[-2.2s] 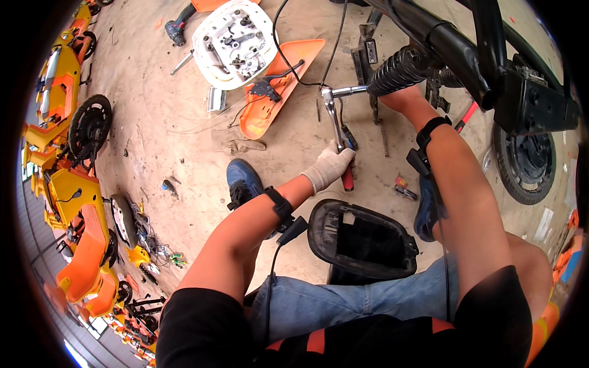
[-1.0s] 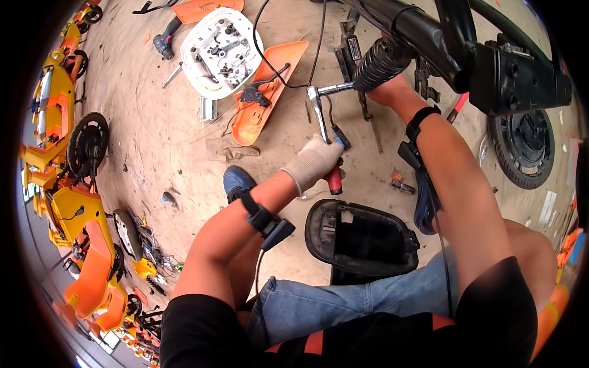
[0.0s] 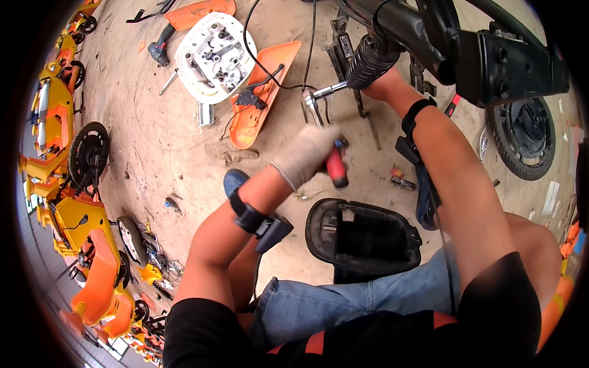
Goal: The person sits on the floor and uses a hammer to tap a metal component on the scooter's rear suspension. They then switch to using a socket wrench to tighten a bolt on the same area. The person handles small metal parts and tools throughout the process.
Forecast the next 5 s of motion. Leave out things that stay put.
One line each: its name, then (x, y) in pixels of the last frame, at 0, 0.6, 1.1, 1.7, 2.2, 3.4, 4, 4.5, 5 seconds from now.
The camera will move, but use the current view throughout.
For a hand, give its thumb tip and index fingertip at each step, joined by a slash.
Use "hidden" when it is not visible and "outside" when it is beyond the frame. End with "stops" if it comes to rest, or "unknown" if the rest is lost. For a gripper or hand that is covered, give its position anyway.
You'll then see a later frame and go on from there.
ratchet wrench with red handle: (324, 136) (283, 79) (272, 100) (307, 203) (299, 246) (331, 209) stops
short chrome socket: hidden hidden (352, 81) (355, 73) hidden (356, 75) (372, 75) (368, 77) (348, 79)
left hand: (338, 126)/(336, 135) (284, 65)/(296, 74) (267, 81)/(272, 87) (304, 192)/(310, 201) (308, 251)/(305, 258) (324, 124)/(314, 125) (341, 77)/(348, 89) (335, 77)/(340, 91) (333, 81)/(333, 87)
right hand: (363, 62)/(361, 61) (356, 75)/(352, 72) (361, 81)/(358, 74) (355, 72)/(354, 72) (348, 61)/(350, 75) (360, 60)/(360, 78) (369, 60)/(373, 80) (362, 77)/(359, 72) (350, 70)/(349, 69)

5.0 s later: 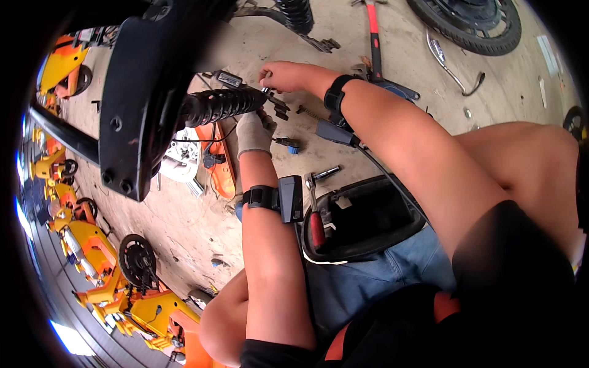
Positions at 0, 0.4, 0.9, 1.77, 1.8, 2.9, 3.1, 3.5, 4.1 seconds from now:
short chrome socket: (266, 90) (265, 89) (263, 89) (266, 91) (266, 91) (265, 89) (267, 88) (267, 86) (274, 82)

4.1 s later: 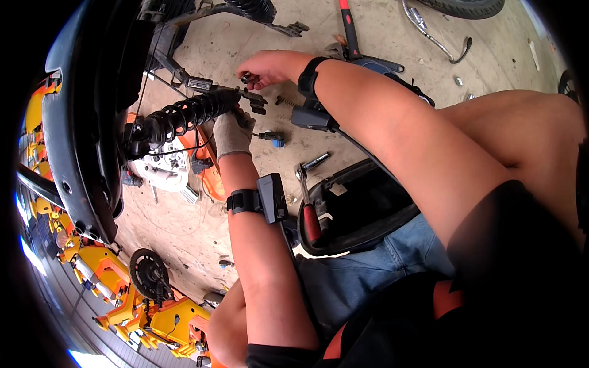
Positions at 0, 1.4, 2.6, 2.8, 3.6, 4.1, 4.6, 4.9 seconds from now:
short chrome socket: (247, 78) hidden hidden hidden hidden (164, 266) (143, 242) (151, 255)
black bolt with silver tip: hidden hidden (229, 117) (231, 123) (225, 180) (225, 272) (213, 270) (215, 280)
left hand: (229, 99)/(234, 105) (226, 101)/(232, 105) (221, 123)/(227, 123) (227, 121)/(232, 121) (68, 256)/(94, 282) (215, 263)/(212, 245) (219, 270)/(199, 238) (191, 272)/(209, 239)
right hand: (236, 75)/(241, 79) (251, 84)/(258, 87) (263, 82)/(272, 89) (268, 108)/(279, 112) unknown

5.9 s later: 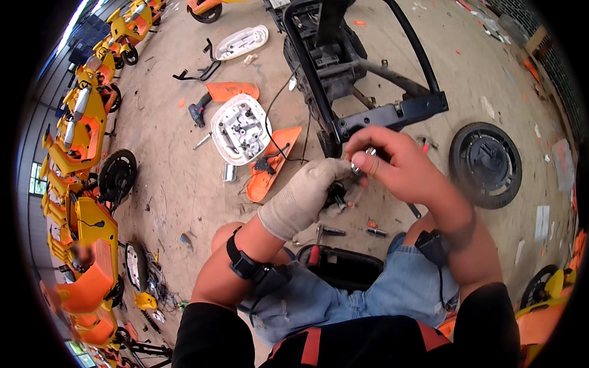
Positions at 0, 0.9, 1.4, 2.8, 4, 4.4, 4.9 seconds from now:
black bolt with silver tip: (337, 195) (338, 204) (339, 197) (344, 204) (345, 204) (345, 202) (341, 198)
left hand: (349, 173)/(358, 188) (349, 164)/(354, 189) (349, 159)/(360, 182) (356, 168)/(369, 192) (348, 164)/(369, 193) (350, 168)/(368, 187) (348, 185)/(362, 187)
right hand: (355, 160)/(350, 156) (350, 160)/(349, 159) (360, 155)/(353, 152) (355, 153)/(354, 161) (356, 151)/(356, 162) (357, 148)/(355, 160) (352, 154)/(352, 158)

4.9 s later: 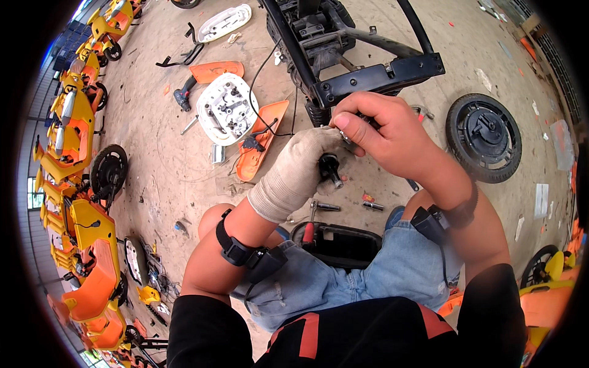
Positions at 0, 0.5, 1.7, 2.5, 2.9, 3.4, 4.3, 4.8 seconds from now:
short chrome socket: (349, 135) (347, 133) (352, 144) (241, 98) (205, 113) (202, 115) (223, 103) (333, 141)
black bolt with silver tip: (330, 170) (327, 171) (325, 181) (246, 124) (218, 127) (214, 129) (226, 118) (332, 168)
thin metal pin: hidden hidden hidden hidden hidden hidden (274, 147) (379, 138)
left hand: (338, 156)/(354, 157) (339, 149)/(354, 161) (330, 119)/(358, 156) (229, 94)/(239, 105) (195, 112)/(204, 117) (192, 113)/(204, 118) (212, 103)/(226, 98) (316, 134)/(345, 132)
right hand: (339, 118)/(340, 125) (345, 113)/(333, 119) (361, 133)/(336, 83) (299, 202)/(293, 197) (315, 182)/(314, 177) (324, 167)/(325, 159) (278, 150)/(276, 144) (365, 144)/(368, 133)

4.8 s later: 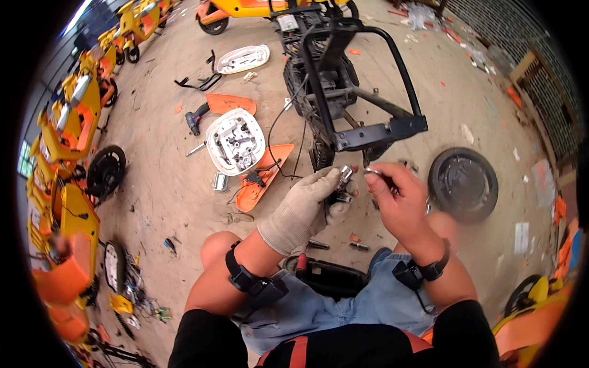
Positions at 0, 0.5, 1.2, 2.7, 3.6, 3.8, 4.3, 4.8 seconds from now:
short chrome socket: (343, 176) (353, 178) (349, 177) (355, 212) (349, 195) (349, 198) (352, 204) (352, 204)
black bolt with silver tip: (341, 196) (354, 199) (342, 206) hidden hidden hidden hidden hidden
thin metal pin: (377, 175) (371, 177) (362, 178) (362, 210) (365, 193) (365, 196) stops
left hand: (333, 169)/(352, 171) (354, 180)/(356, 171) (347, 173)/(355, 180) (359, 225)/(349, 207) (364, 208)/(358, 193) (363, 211)/(356, 194) (364, 215)/(359, 204) (366, 214)/(359, 201)
right hand: (368, 178)/(370, 171) (369, 183)/(370, 171) (369, 184)/(364, 172) (373, 209)/(357, 193) (366, 196)/(360, 184) (373, 196)/(360, 184) (372, 202)/(362, 191) (365, 202)/(363, 186)

